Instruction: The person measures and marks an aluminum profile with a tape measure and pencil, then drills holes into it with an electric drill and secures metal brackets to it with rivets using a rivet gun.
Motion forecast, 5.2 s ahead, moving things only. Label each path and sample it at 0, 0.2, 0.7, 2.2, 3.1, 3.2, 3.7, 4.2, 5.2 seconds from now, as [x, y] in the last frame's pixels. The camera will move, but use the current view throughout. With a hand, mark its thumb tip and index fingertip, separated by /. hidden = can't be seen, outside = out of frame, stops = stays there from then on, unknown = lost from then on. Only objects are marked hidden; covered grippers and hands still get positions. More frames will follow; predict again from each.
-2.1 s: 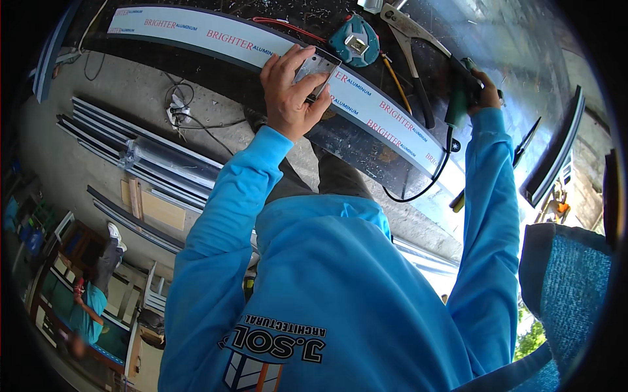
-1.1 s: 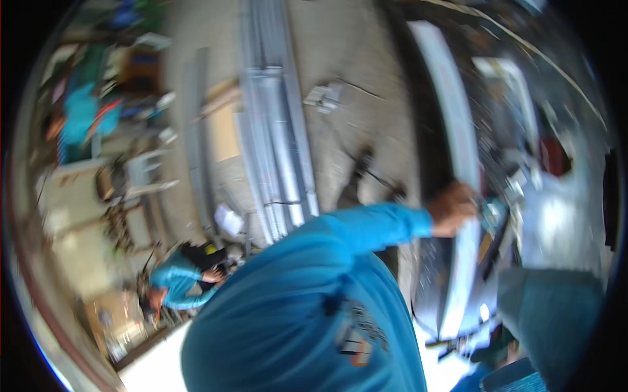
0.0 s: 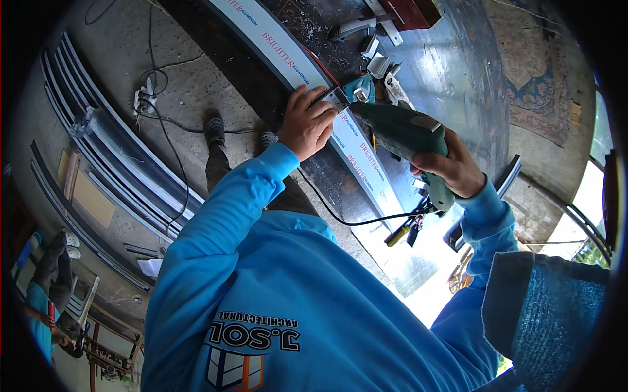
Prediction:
green electric drill: [407, 132] [403, 129] [405, 129] [455, 148] [416, 139] stops
rivet gun with black handles: [396, 91] [396, 91] [396, 91] [396, 91] [396, 91] [396, 91] [446, 94] [380, 167] [350, 155]
short gray aluminum tube offcut: [324, 100] [324, 98] [325, 97] [317, 96] [310, 104] [313, 105] [308, 101] [325, 105] [326, 102]
left hand: [331, 121]/[334, 114] [331, 119]/[333, 113] [330, 120]/[334, 112] [325, 117]/[327, 111] [325, 114]/[325, 102] [323, 112]/[322, 102] [314, 103]/[314, 91] [320, 128]/[323, 94] [377, 208]/[366, 198]
right hand: [417, 163]/[404, 120] [413, 161]/[402, 117] [407, 156]/[395, 119] [462, 166]/[439, 136] [385, 102]/[396, 84] [419, 80]/[425, 78] [418, 82]/[438, 71] [368, 136]/[374, 112] [342, 121]/[367, 102]

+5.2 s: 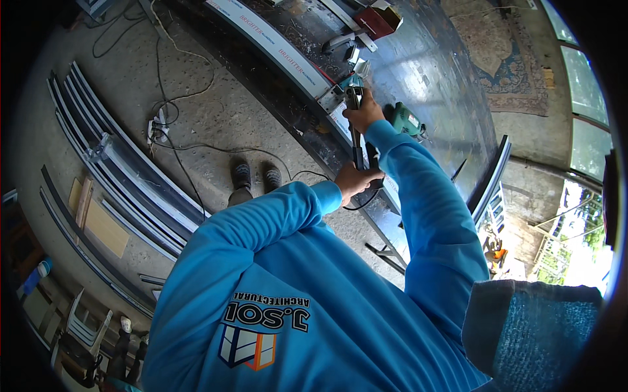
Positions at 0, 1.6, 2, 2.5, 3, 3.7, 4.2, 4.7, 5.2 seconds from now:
long aluminum profile with printed film: [322, 93] [322, 93] [322, 93] [311, 107] [289, 115] stops
rivet gun with black handles: [356, 122] [450, 190] [454, 141] [438, 120] stops
teal tape measure: [349, 83] [349, 83] [349, 83] [349, 83] [349, 83] [354, 63] [316, 82] [304, 86] [284, 67]
short gray aluminum tube offcut: [330, 101] [328, 102] [328, 32] [324, 16] stops
left hand: [386, 176]/[375, 177] [317, 114]/[346, 93] [336, 52]/[345, 19] [263, 82]/[295, 60] [267, 61]/[278, 52] [356, 56]/[348, 61] [352, 85]/[328, 89] [320, 89]/[300, 89] [291, 77]/[308, 59]
right hand: [345, 113]/[361, 98] [461, 195]/[453, 189] [460, 143]/[461, 137] [351, 162]/[363, 133] [355, 150]/[351, 140] [336, 68]/[367, 71] [326, 94]/[329, 87] [319, 102]/[320, 95] [393, 211]/[391, 213]

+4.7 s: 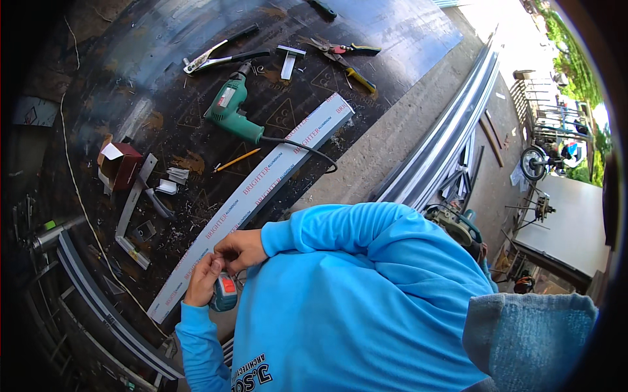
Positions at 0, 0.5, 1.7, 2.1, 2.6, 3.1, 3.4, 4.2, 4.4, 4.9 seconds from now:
teal tape measure: [224, 291] [208, 278] [240, 262] [258, 255] [247, 277] [197, 286] [203, 290] [196, 295] stops
yellow pencil: [237, 160] [237, 160] [237, 160] [237, 160] [237, 160] [237, 160] [237, 160] [231, 204] [243, 220] [261, 222]
left hand: [219, 263]/[223, 267] [212, 264]/[190, 246] [246, 240]/[228, 218] [255, 233]/[243, 206] [247, 253]/[237, 223] [198, 268]/[172, 261] [199, 269]/[183, 265] [195, 278]/[175, 262] stops
right hand: [231, 265]/[224, 261] [345, 106]/[347, 104] [342, 92]/[341, 86] [270, 240]/[254, 222] [260, 248]/[253, 240] [368, 83]/[363, 81] [326, 70]/[321, 64] [227, 207]/[221, 201] [234, 226]/[224, 219] [243, 228]/[239, 223]

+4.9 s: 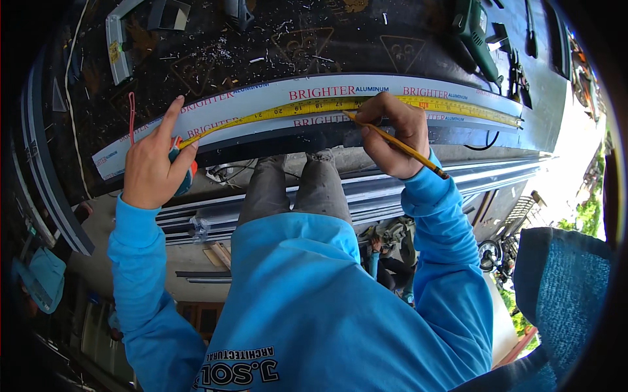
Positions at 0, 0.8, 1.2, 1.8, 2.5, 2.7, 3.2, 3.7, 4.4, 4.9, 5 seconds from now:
yellow pencil: [397, 145] [392, 149] [390, 147] [418, 136] [415, 132] [417, 131] [416, 128] [419, 129] [354, 150] stops
left hand: [189, 143]/[183, 96] [185, 141]/[180, 99] [185, 141]/[180, 99] [191, 138]/[181, 95] [199, 125]/[171, 96] [201, 127]/[168, 99] [202, 129]/[165, 102] [204, 129]/[166, 104] [202, 133]/[162, 110] [203, 133]/[163, 109] unknown
right hand: [370, 131]/[368, 120] [360, 134]/[361, 125] [359, 132]/[360, 124] [399, 103]/[402, 101] [395, 97]/[398, 95] [395, 98]/[399, 96] [396, 98]/[398, 93] [399, 97]/[400, 92] [313, 136]/[321, 127] stops

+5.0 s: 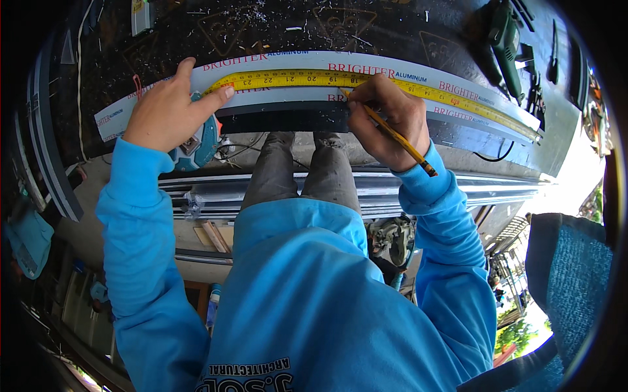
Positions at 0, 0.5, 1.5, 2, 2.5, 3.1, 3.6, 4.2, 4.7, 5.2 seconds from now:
teal tape measure: [199, 138] [201, 135] [135, 59] [113, 30] stops
yellow pencil: [390, 132] [501, 139] [441, 107] [438, 151] [412, 106] [396, 106] [400, 162] [429, 107] [423, 98] [407, 113]
metal try square: [140, 14] [140, 14] outside [174, 9] [315, 52] [328, 55] [331, 52] [372, 55] [364, 51] [367, 50]
right hand: [354, 109]/[362, 104] [484, 104]/[483, 92] [427, 82]/[435, 74] [426, 116]/[430, 103] [393, 88]/[398, 76] [378, 86]/[383, 71] [384, 148]/[387, 132] [409, 85]/[418, 69] [398, 83]/[410, 60] [391, 112]/[395, 90]

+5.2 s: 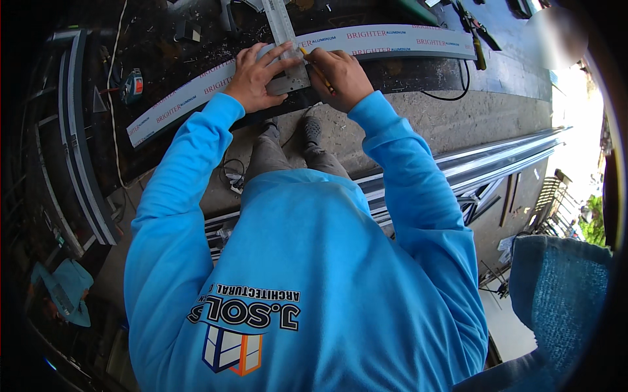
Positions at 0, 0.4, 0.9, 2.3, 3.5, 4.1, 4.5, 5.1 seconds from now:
long aluminum profile with printed film: [306, 47] [282, 59] [352, 43] stops
yellow pencil: [316, 69] [371, 52] [319, 5] [327, 10] stops
metal try square: [287, 49] [243, 37] [128, 22] [156, 5] [156, 5] [156, 5] [156, 5] hidden
tin snips with yellow and red handles: [475, 34] [475, 34] [475, 34] [475, 34] [417, 119] [377, 163] [372, 178] [386, 204]
small aluminum angle bracket: outside outside outside outside [420, 53] [395, 111] [394, 141] [411, 186]
left hand: [279, 92]/[298, 61] [236, 83]/[240, 59] [108, 52]/[111, 46] outside [417, 68]/[419, 66] [391, 119]/[390, 118] [387, 147]/[385, 145] [401, 188]/[399, 186]
right hand: [316, 78]/[312, 63] [358, 58]/[355, 51] [336, 9]/[341, 5] outside [406, 158]/[419, 138] [359, 181]/[370, 177] [353, 191]/[364, 188] [366, 212]/[375, 210]

